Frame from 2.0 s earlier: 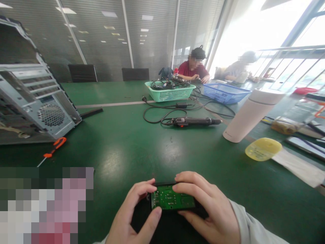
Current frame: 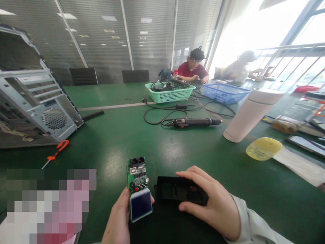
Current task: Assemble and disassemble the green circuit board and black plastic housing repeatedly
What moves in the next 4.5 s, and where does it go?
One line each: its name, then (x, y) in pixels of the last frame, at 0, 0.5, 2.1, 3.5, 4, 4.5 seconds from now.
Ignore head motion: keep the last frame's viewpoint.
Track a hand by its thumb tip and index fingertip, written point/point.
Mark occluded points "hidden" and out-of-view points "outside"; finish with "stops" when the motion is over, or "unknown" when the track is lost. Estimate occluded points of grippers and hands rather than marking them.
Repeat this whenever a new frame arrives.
green circuit board with display: (139, 189) (145, 193) (151, 185) (274, 151) (274, 161) (265, 163)
black plastic housing: (180, 191) (192, 182) (257, 166) (268, 170) (268, 170) (262, 173)
left hand: (127, 183)/(142, 183) (142, 184)/(152, 192) (140, 190)/(145, 180) unknown
right hand: (178, 203)/(175, 177) (196, 167)/(184, 180) (266, 183)/(259, 164) (282, 157)/(276, 143) (282, 165)/(273, 154) (278, 172)/(264, 159)

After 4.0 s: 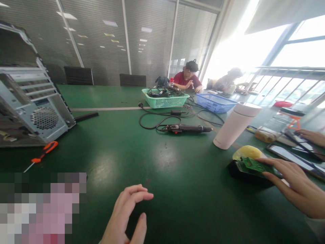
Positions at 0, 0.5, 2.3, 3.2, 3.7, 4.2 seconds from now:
green circuit board with display: (256, 167) (249, 169) (243, 176) (168, 189) (169, 197) (164, 202)
black plastic housing: (251, 176) (246, 178) (240, 183) (175, 193) (175, 194) (165, 195)
right hand: (263, 172)/(255, 161) (260, 178)/(248, 165) (245, 187)/(242, 172) (177, 174)/(175, 194) (178, 177)/(170, 191) (175, 209)/(162, 190)

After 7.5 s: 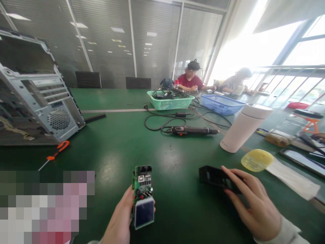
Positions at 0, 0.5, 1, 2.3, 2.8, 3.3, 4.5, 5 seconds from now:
green circuit board with display: (144, 197) (144, 194) (156, 198) (260, 166) (256, 173) (257, 175) (162, 208) (166, 205)
black plastic housing: (221, 180) (236, 179) (254, 177) (254, 177) (250, 180) (254, 182) (162, 210) (173, 202)
left hand: (133, 186)/(145, 196) (130, 185)/(142, 188) (143, 197)/(148, 184) unknown

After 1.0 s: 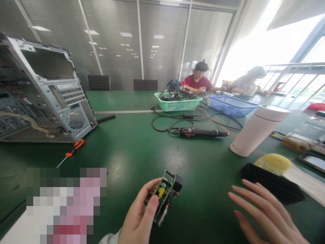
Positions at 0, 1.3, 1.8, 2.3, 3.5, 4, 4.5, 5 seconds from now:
green circuit board with display: (166, 196) (276, 171) (271, 179) (272, 181) (172, 206) (176, 203) (179, 201) (183, 198)
black plastic housing: (273, 183) (273, 183) (265, 184) (269, 187) (173, 207) (183, 201) (191, 186) (185, 196)

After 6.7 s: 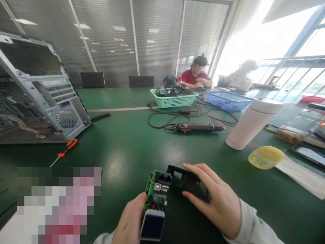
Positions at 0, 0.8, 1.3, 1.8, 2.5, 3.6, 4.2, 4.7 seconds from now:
green circuit board with display: (156, 205) (149, 193) (151, 194) (149, 192) (154, 189) (180, 200) (172, 204) (177, 202)
black plastic housing: (188, 183) (192, 179) (237, 178) (264, 177) (259, 177) stops
left hand: (148, 207)/(154, 197) (141, 183)/(156, 188) (145, 185)/(155, 188) (139, 185)/(155, 188) (161, 199)/(158, 185) (169, 224)/(168, 203) (160, 206)/(161, 193) (161, 216)/(161, 186)
right hand: (186, 188)/(183, 167) (196, 182)/(184, 170) unknown

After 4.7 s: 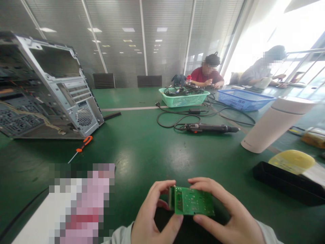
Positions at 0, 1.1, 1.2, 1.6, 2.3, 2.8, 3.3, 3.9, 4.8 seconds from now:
green circuit board with display: (191, 202) hidden hidden (288, 178) (285, 179) (216, 189) (179, 193) (190, 187) (196, 198)
black plastic housing: (288, 184) (288, 184) (288, 184) (285, 185) (286, 186) (224, 194) (181, 195) (203, 191) (221, 195)
left hand: (175, 214)/(175, 185) (167, 206)/(178, 191) (167, 204)/(178, 191) (167, 206)/(180, 194) (168, 206)/(179, 193) (167, 203)/(172, 183) (166, 202)/(162, 174) (168, 199)/(170, 181) (177, 206)/(177, 197)

